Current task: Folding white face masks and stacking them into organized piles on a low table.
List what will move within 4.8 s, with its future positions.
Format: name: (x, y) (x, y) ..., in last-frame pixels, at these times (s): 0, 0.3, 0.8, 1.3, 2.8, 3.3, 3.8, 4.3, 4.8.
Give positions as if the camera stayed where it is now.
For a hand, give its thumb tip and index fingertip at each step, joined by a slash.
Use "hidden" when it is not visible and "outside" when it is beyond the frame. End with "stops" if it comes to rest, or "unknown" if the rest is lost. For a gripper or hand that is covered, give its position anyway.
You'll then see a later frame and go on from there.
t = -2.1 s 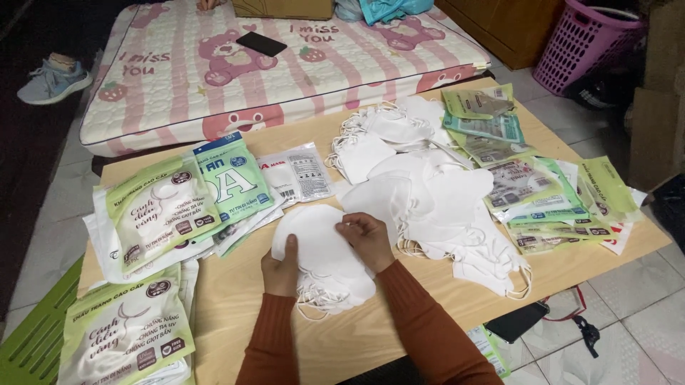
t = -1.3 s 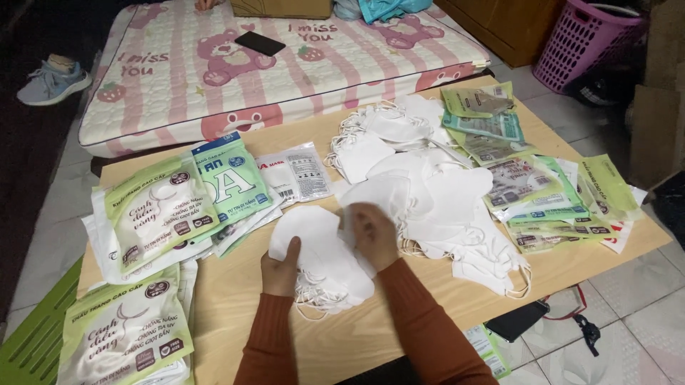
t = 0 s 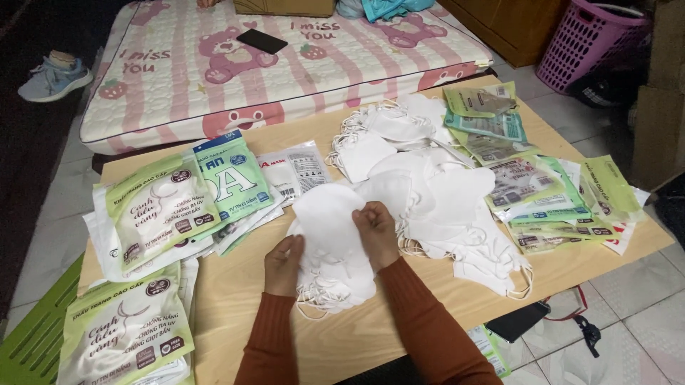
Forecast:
stack of white face masks: (330, 274) (326, 267) (331, 278) (324, 260) (294, 254) (292, 261) (324, 256) (320, 260) (321, 264)
white face mask: (330, 222) (347, 209) (324, 235) (319, 242) hidden hidden hidden hidden hidden
bunch of white face masks: hidden hidden hidden hidden (372, 216) (386, 207) stops
white face mask: hidden hidden hidden hidden hidden hidden hidden (371, 230) (333, 238)
left hand: (295, 241)/(301, 238) (290, 241)/(295, 242) (287, 243)/(288, 244) (283, 235)/(286, 229) (271, 242)/(269, 229) (269, 243)/(268, 234) (278, 238)/(291, 237) (296, 243)/(295, 241) (291, 242)/(292, 236)
right hand: (357, 211)/(363, 212) (375, 204)/(380, 206) (353, 221)/(357, 211) (344, 227)/(347, 215) (366, 213)/(374, 199) (326, 257)/(330, 242) (347, 232)/(353, 208) (383, 222)/(393, 203) (357, 218)/(360, 212)

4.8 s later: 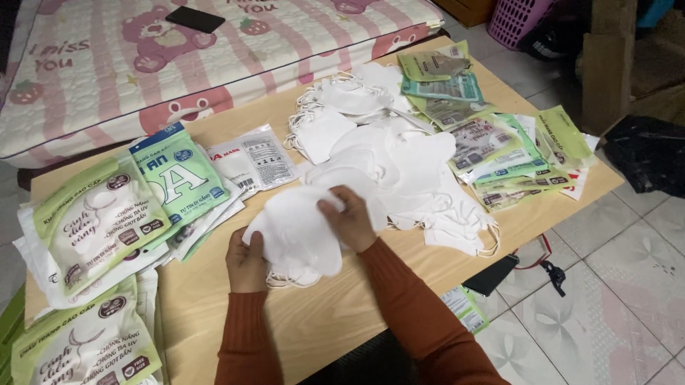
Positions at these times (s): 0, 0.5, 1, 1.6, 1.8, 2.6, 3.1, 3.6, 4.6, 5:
stack of white face masks: (289, 255) (295, 250) (293, 252) (294, 249) (294, 251) (304, 258) (300, 248) (291, 246) stops
white face mask: (298, 227) (295, 248) hidden hidden hidden hidden hidden hidden hidden hidden
white face mask: hidden (341, 198) (345, 193) (294, 246) hidden hidden hidden hidden hidden hidden
white face mask: hidden hidden hidden hidden (343, 198) (303, 230) (300, 239) (291, 241) (293, 236) hidden
right hand: (319, 203)/(321, 197) (349, 195)/(359, 172) (359, 187)/(360, 184) (321, 204)/(325, 193) (358, 194)/(367, 178) (328, 200)/(330, 195) (314, 208)/(316, 205) (304, 224)/(307, 212) (309, 213)/(314, 209) (352, 188)/(362, 172)

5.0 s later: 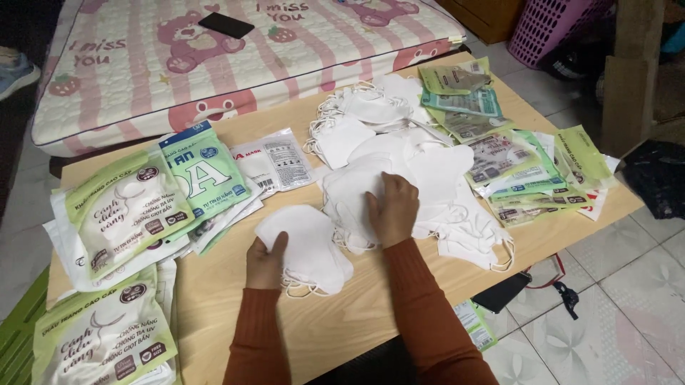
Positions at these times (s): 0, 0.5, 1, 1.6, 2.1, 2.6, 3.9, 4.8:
white face mask: (355, 196) (359, 193) (305, 244) hidden hidden hidden hidden hidden
white face mask: hidden hidden hidden (351, 205) (305, 240) (311, 246) hidden hidden
white face mask: hidden hidden hidden hidden hidden hidden (352, 202) (308, 242)
left hand: (282, 235)/(278, 231) (285, 234)/(271, 222) (281, 233)/(264, 218) (285, 238)/(282, 225) (281, 232)/(283, 226) (287, 237)/(279, 221) (284, 237)/(268, 218) (283, 232)/(285, 229)
right hand: (370, 193)/(380, 177) (382, 184)/(384, 182) (325, 215)/(327, 211) (368, 204)/(370, 194) (321, 225)/(326, 212) (364, 203)/(375, 180) (361, 201)/(369, 185) (320, 222)/(326, 206)

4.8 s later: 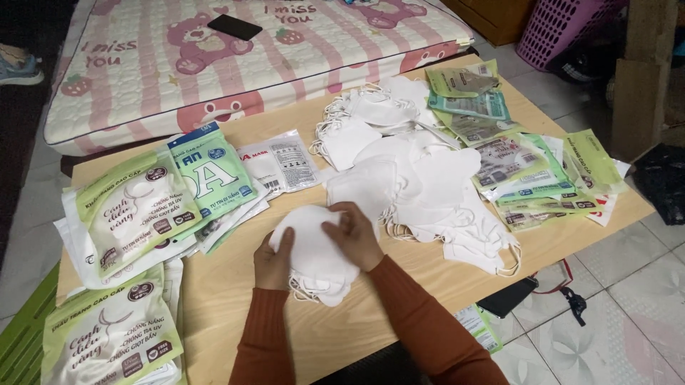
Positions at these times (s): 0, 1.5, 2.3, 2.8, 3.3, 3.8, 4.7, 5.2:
stack of white face masks: (317, 260) (316, 259) (315, 257) (315, 258) (319, 263) (317, 260) (258, 251) (260, 250)
white face mask: hidden hidden (356, 198) (365, 192) (314, 235) (315, 230) hidden hidden
left hand: (289, 232)/(291, 230) (294, 238)/(282, 221) (285, 238)/(287, 231) (291, 237)/(287, 230) (272, 230)/(277, 226) (272, 230)/(278, 224) (224, 238)/(238, 227) (227, 239)/(241, 227)
right hand: (326, 223)/(332, 207) (373, 201)/(381, 185) (358, 202)/(366, 191) (384, 188)/(389, 184) (347, 209)/(347, 205) (355, 204)/(353, 202) (306, 252)/(327, 212) (320, 242)/(332, 207)

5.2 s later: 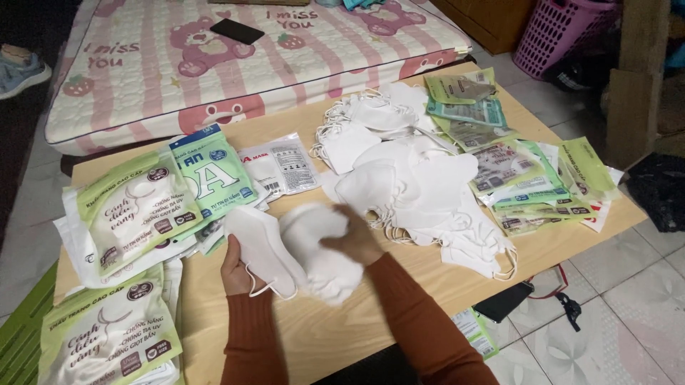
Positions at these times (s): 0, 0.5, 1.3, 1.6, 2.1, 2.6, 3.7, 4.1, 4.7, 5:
stack of white face masks: (262, 250) (282, 246) (237, 257) (242, 255) (243, 258) (245, 257) (292, 246) (266, 246) (288, 251) (292, 250)
bunch of white face masks: (324, 251) (357, 208) (363, 202) stops
white face mask: hidden (316, 219) (298, 226) (295, 233) (297, 250) (294, 250) hidden hidden hidden hidden
left hand: (230, 239)/(243, 227) (253, 234)/(240, 227) (222, 244)/(215, 232) (224, 244)/(216, 232) (223, 245)/(217, 234) (226, 243)/(220, 231) (272, 238)/(260, 224) (237, 242)/(228, 229) (248, 231)/(259, 227) (268, 237)/(264, 231)
right hand: (322, 243)/(334, 208) (377, 191)/(373, 182) (309, 236)/(316, 209) (306, 244)/(310, 214) (309, 231)/(321, 218) (313, 243)/(314, 224) (312, 220)/(316, 196) (298, 249)/(307, 222) (330, 213)/(331, 202) (317, 228)/(315, 218)

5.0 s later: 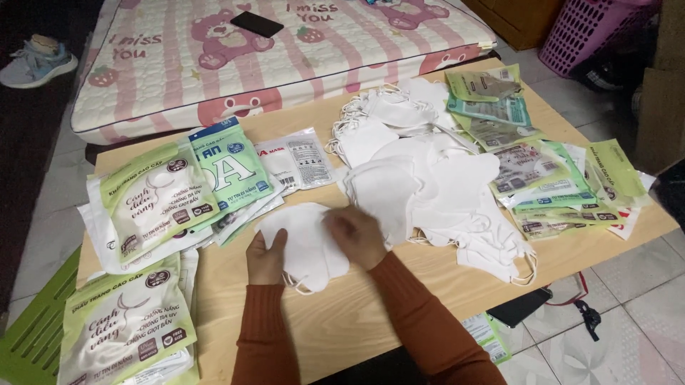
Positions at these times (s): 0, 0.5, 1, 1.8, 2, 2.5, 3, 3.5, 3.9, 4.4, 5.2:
stack of white face masks: (304, 245) (311, 250) (311, 251) (319, 257) (314, 250) (316, 250) (319, 255) stops
white face mask: hidden (375, 198) (377, 195) (321, 236) (314, 245) hidden hidden hidden hidden hidden hidden
white face mask: hidden hidden hidden hidden hidden (373, 203) (316, 241) (318, 246) hidden hidden hidden
white face mask: hidden hidden hidden hidden hidden hidden hidden (375, 204) (349, 215) (318, 246) hidden
white face mask: hidden hidden hidden hidden hidden hidden hidden hidden hidden (375, 204) (322, 238)
left hand: (281, 231)/(277, 225) (292, 239)/(293, 226) (292, 238)/(294, 227) (281, 224)/(295, 225) (291, 234)/(293, 232) (296, 236)/(290, 217) (292, 228)/(294, 225) (297, 234)/(283, 212) (283, 227)/(299, 226) (294, 234)/(295, 228) (289, 231)/(288, 216)
right hand: (330, 224)/(329, 214) (383, 203)/(400, 177) (388, 200)/(412, 176) (352, 202)/(353, 198) (344, 207)/(344, 204) (399, 193)/(402, 188) (338, 215)/(340, 210) (394, 198)/(404, 184) (369, 197)/(374, 192) (386, 199)/(398, 184) (349, 209)/(350, 205)

